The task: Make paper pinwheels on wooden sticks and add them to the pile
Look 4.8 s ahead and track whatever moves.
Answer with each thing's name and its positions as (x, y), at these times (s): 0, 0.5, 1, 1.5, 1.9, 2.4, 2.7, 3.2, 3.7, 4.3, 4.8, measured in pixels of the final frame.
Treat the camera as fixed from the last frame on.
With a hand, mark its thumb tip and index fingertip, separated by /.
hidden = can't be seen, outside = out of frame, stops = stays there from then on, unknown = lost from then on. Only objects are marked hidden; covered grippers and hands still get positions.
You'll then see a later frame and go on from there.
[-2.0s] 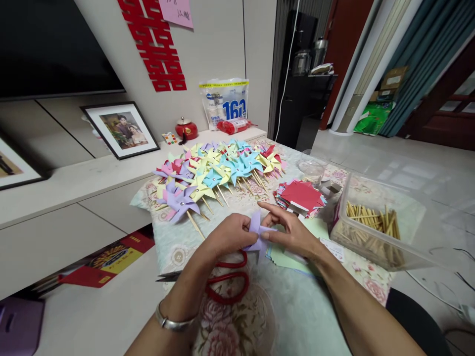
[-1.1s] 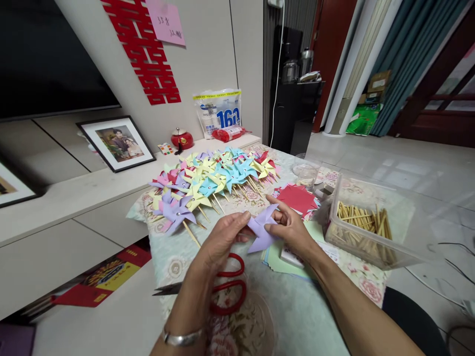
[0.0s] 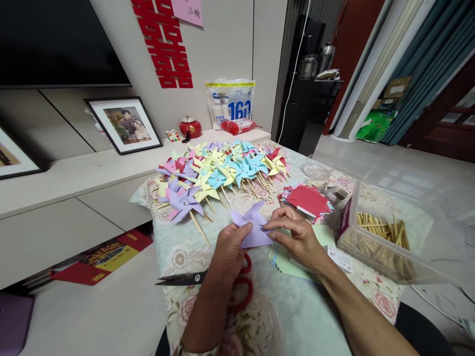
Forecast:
right hand: (270, 232)/(263, 228) (267, 237)/(259, 238) (268, 239)/(255, 243) (263, 247)/(255, 247) (265, 238)/(265, 244) (270, 236)/(262, 238) (269, 238)/(263, 241) (269, 238)/(272, 243) (270, 237)/(271, 243) (273, 239)/(272, 243) (275, 229)/(275, 230)

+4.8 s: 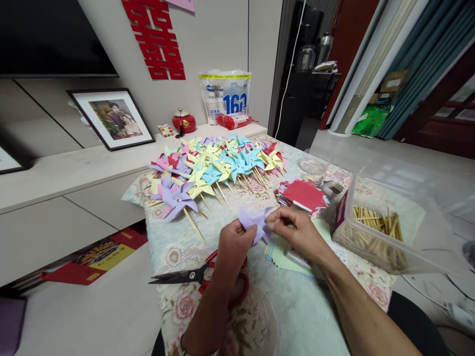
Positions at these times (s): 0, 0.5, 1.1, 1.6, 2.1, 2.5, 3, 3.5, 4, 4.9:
purple paper pinwheel: (257, 223) (249, 217) (253, 221) (257, 222) stops
left hand: (260, 227)/(259, 224) (253, 219)/(250, 219) (256, 221)/(255, 219) (259, 223)/(259, 220) (260, 223)/(259, 221) (259, 224)/(260, 221) (260, 223)/(259, 221) (263, 223)/(264, 220) (265, 224)/(267, 218) (261, 222)/(264, 222)
right hand: (270, 224)/(270, 226) (300, 213)/(297, 219) (298, 216)/(297, 219) (297, 217)/(293, 222) (296, 218)/(295, 223) (299, 216)/(296, 222) (301, 213)/(300, 218) (283, 218)/(287, 225) (277, 221)/(280, 226) (266, 222)/(270, 224)

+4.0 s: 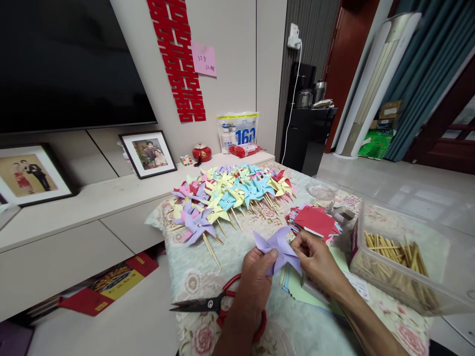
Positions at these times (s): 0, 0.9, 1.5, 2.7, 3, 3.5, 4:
purple paper pinwheel: (278, 249) (275, 247) (278, 248) (278, 246) (276, 246) (263, 240) (260, 241)
small metal pin: hidden hidden hidden hidden hidden (295, 219) (278, 242)
left hand: (281, 250)/(283, 244) (278, 247)/(280, 247) (282, 251)/(283, 246) (276, 246)/(283, 249) (273, 249)/(277, 249) (268, 241)/(264, 238) (266, 241)/(262, 236)
right hand: (291, 248)/(295, 252) (282, 247)/(285, 250) (283, 245)/(282, 253) (293, 245)/(285, 248) (293, 248)/(286, 254) (299, 221)/(297, 223) (280, 241)/(279, 246)

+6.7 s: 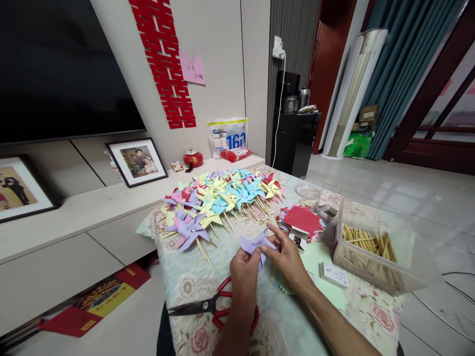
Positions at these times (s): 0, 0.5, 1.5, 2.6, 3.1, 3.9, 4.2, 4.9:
wooden stick: hidden hidden hidden hidden hidden (371, 225) (372, 231) (321, 239)

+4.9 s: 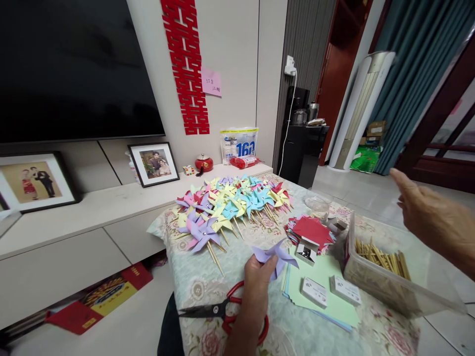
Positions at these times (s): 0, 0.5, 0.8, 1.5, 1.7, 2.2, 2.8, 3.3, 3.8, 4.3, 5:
purple paper pinwheel: (275, 256) (276, 262) (278, 260) (274, 254) (277, 254) (281, 286) (278, 293) (284, 276) (282, 261) (287, 259) (289, 258)
wooden stick: (332, 250) (287, 252) (277, 249) (265, 245) (266, 245) (269, 264) (268, 259) (260, 265) (267, 262) (276, 257) (278, 256)
left hand: (280, 254)/(277, 247) (281, 261)/(278, 261) (284, 258)/(280, 259) (277, 256)/(275, 253) (276, 254)/(276, 251) (249, 246)/(266, 249) (251, 242)/(251, 237) (262, 245)/(258, 234) (271, 250)/(269, 243) (278, 255)/(280, 249) (280, 256)/(281, 249)

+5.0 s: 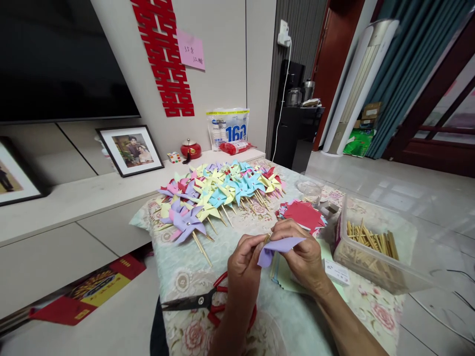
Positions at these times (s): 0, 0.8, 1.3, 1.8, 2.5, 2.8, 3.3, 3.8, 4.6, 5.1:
purple paper pinwheel: (277, 247) (277, 248) (276, 248) (275, 248) (274, 246) (275, 247) (274, 249) (273, 244) (263, 238) (265, 239)
wooden stick: (265, 245) (265, 246) (264, 246) (265, 246) (262, 251) (262, 253) (260, 261) (261, 267) (260, 278) (261, 280)
left hand: (267, 245)/(269, 238) (266, 245)/(269, 238) (265, 245)/(267, 239) (264, 245)/(267, 239) (263, 246)/(267, 241) (263, 247)/(268, 243) (264, 253)/(272, 246) (268, 256)/(275, 256) (273, 251)/(266, 248) (272, 254)/(268, 247)
right hand: (277, 238)/(270, 241) (275, 239)/(269, 243) (276, 240)/(268, 245) (275, 241)/(269, 247) (275, 240)/(268, 240) (275, 241)/(268, 242) (278, 240)/(271, 243) (277, 240)/(277, 240) (278, 235)/(270, 226) (277, 233)/(268, 229)

